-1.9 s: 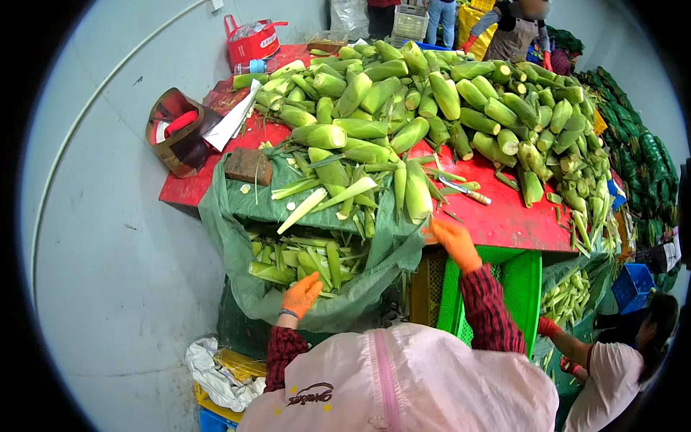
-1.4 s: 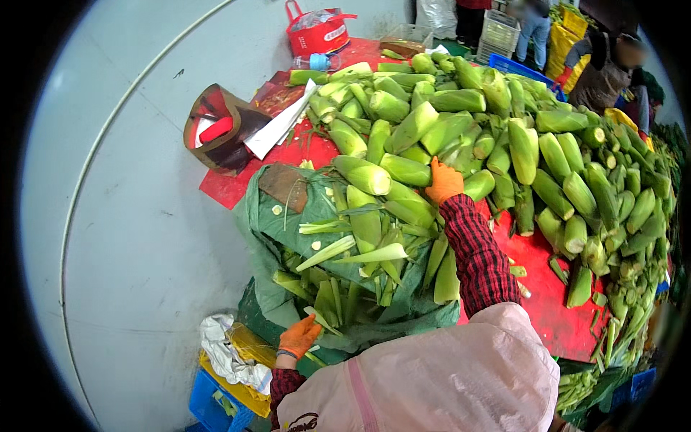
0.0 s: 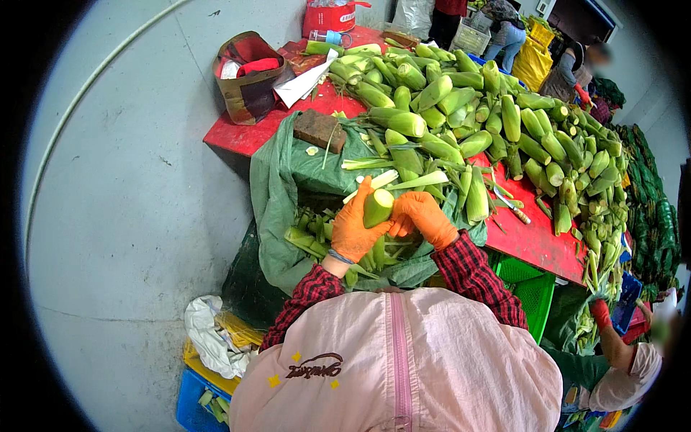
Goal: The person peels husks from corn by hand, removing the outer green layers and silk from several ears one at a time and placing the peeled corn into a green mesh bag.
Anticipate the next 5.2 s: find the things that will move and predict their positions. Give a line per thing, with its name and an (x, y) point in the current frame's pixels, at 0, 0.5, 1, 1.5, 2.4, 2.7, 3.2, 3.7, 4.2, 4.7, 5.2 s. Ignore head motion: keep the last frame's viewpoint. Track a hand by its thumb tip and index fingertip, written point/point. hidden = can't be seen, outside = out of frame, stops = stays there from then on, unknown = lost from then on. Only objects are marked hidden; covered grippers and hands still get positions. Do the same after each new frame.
ear of corn: (377, 208) (386, 226) (386, 233) (293, 205) (363, 213) (349, 221) (353, 213) (517, 264) hidden hidden hidden
ear of corn: (475, 144) (475, 144) (475, 144) (475, 144) (475, 144) (475, 144) (475, 144) (475, 144) (475, 144) (476, 145) (461, 144)
left hand: (390, 224)/(367, 179) (374, 198)/(379, 185) (365, 192)/(373, 193) (247, 197)/(270, 185) (365, 194)/(358, 184) (333, 198)/(342, 195) (343, 194)/(346, 180) (404, 205)/(402, 192) (375, 220)/(375, 213) (339, 276)/(334, 269) (427, 184)/(409, 146)
right hand: (396, 202)/(395, 217) (399, 208)/(399, 216) (390, 197)/(386, 204) (435, 208)/(435, 220) (384, 206)/(378, 208) (417, 183)/(410, 183) (386, 195)/(393, 179) (522, 261)/(533, 258) (507, 217)/(511, 212) (464, 149)/(461, 135) (461, 155)/(469, 127)

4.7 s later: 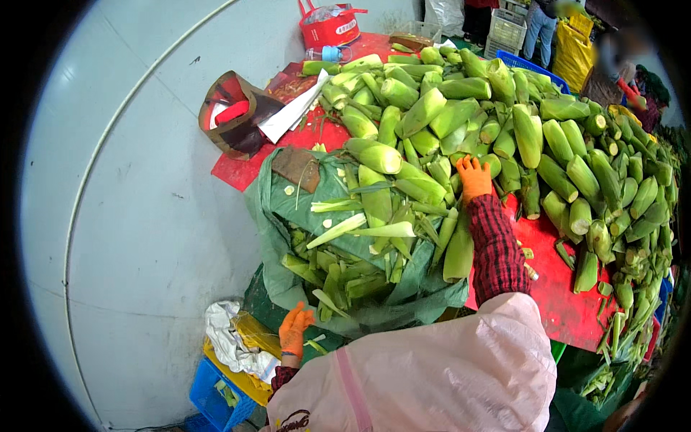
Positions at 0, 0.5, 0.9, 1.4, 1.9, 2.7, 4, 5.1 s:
ear of corn: (483, 170) (420, 190) (339, 246) (312, 259) (285, 256) (320, 284) (308, 262) hidden
left hand: (300, 313)/(301, 304) (366, 243)/(348, 198) (361, 260)/(345, 215) (334, 268)/(324, 229) (258, 238)/(283, 225) (313, 253)/(327, 241) (334, 279)/(314, 231) (350, 258)/(353, 247)
right hand: (466, 176)/(462, 158) (421, 203)/(436, 164) (365, 240)/(367, 242) (346, 251)/(342, 260) (420, 247)/(411, 250) (341, 273)/(341, 271) (305, 272)/(324, 241) (564, 209)/(593, 206)

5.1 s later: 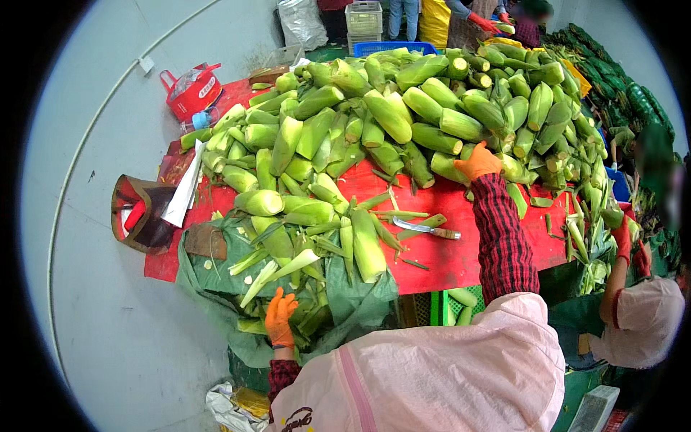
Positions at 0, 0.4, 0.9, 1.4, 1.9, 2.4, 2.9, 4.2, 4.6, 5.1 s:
ear of corn: (453, 168) (442, 211) (288, 307) (250, 334) (248, 337) (251, 331) (254, 340) (272, 347) (235, 311) (245, 329)
left hand: (280, 301)/(280, 290) (300, 273)/(303, 257) (309, 292)/(294, 260) (279, 321)/(246, 288) (274, 321)/(242, 292) (273, 314)/(247, 287) (239, 302)/(250, 281) (246, 295)/(267, 281) (202, 297)/(215, 284) (228, 296)/(233, 280)
right hand: (457, 162)/(487, 143) (460, 221)/(451, 212) (318, 290)/(322, 268) (273, 301)/(283, 307) (270, 301)/(277, 307) (272, 300)/(278, 305) (272, 313)/(275, 314) (260, 321)/(260, 316) (262, 312)/(270, 306) (267, 304)/(270, 302)

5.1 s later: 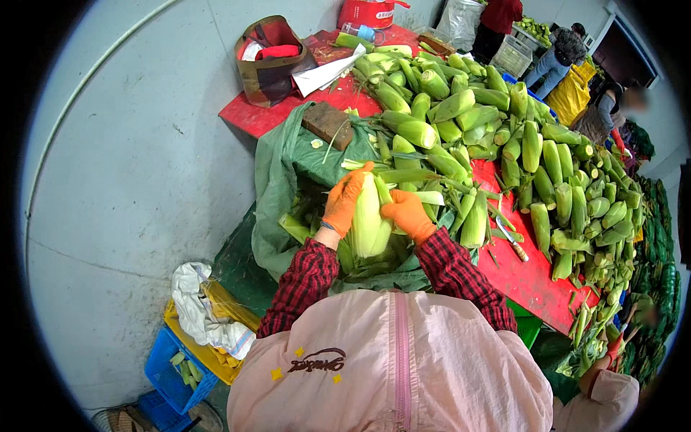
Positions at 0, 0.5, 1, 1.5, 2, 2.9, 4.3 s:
ear of corn: (367, 215) (356, 216) (330, 224) (331, 188) (431, 214) (512, 264) hidden
ear of corn: (541, 227) (541, 227) (541, 227) (541, 227) (541, 227) (541, 227) (484, 215)
left hand: (362, 177)/(366, 168) (361, 208)/(362, 201) (310, 208)/(335, 200) (344, 199)/(322, 175) (400, 248)/(404, 217) (459, 203)/(457, 209) (503, 240)/(506, 199)
right hand: (383, 210)/(383, 210) (374, 223)/(371, 223) (391, 217)/(382, 213) (369, 201)/(385, 170) (481, 204)/(462, 156) (543, 271)/(544, 239) (500, 228)/(518, 199)

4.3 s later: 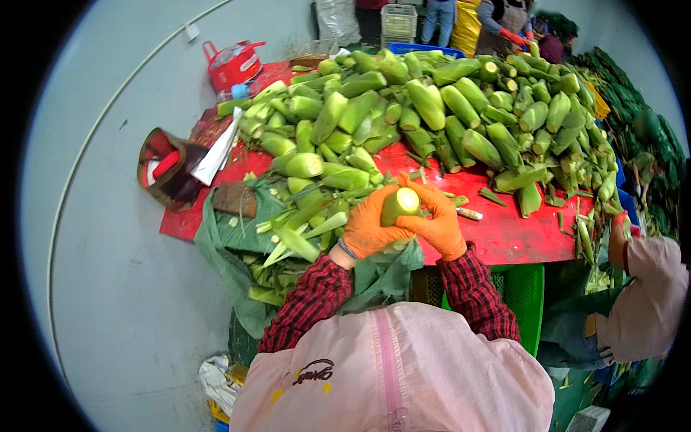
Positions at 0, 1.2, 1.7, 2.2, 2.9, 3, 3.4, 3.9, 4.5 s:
ear of corn: (399, 206) (323, 260) (308, 244) (298, 251) (301, 252) (300, 256) (258, 263) (287, 266) (249, 268)
left hand: (412, 232)/(397, 187) (289, 252)/(301, 232) (264, 225)/(291, 219) (266, 233)/(278, 222) (282, 248)/(291, 238) (278, 252)/(290, 241) (225, 264)/(252, 244) (240, 258)/(271, 232) (217, 272)/(238, 249)
right hand: (401, 222)/(406, 181) (308, 254)/(312, 257) (318, 271)/(326, 281) (290, 254)/(295, 237) (303, 262)/(301, 260) (301, 267)/(298, 265) (340, 234)/(336, 233) (281, 267)/(277, 251) (324, 243)/(331, 231)

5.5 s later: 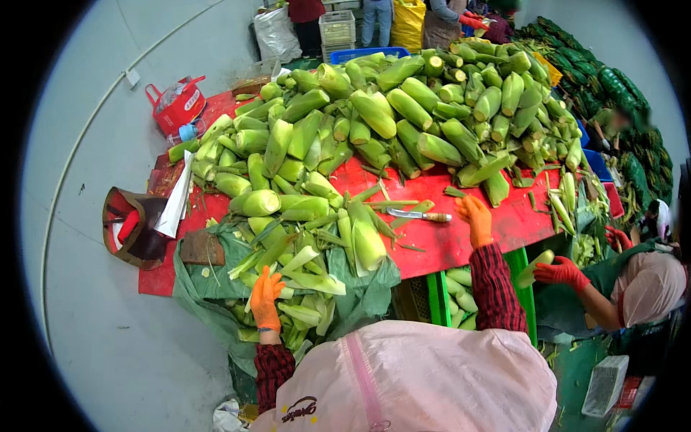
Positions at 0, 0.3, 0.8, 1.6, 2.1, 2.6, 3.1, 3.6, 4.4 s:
ear of corn: (441, 150) (438, 151) (369, 222) (279, 312) (270, 333) (254, 326) (259, 330) (269, 320) (230, 309)
left hand: (267, 280)/(267, 269) (267, 304)/(265, 292) (330, 255)/(313, 224) (309, 303)/(278, 272) (230, 298)/(242, 271) (233, 301)/(233, 275) (246, 302)/(247, 275) (259, 295)/(257, 278) (219, 305)/(229, 291)
right hand: (468, 198)/(464, 197) (456, 149)/(441, 156) (373, 229)/(373, 200) (299, 292)/(306, 299) (281, 297)/(285, 312) (259, 309)/(262, 294) (273, 305)/(270, 301) (273, 295)/(274, 297) (261, 326)/(245, 286)

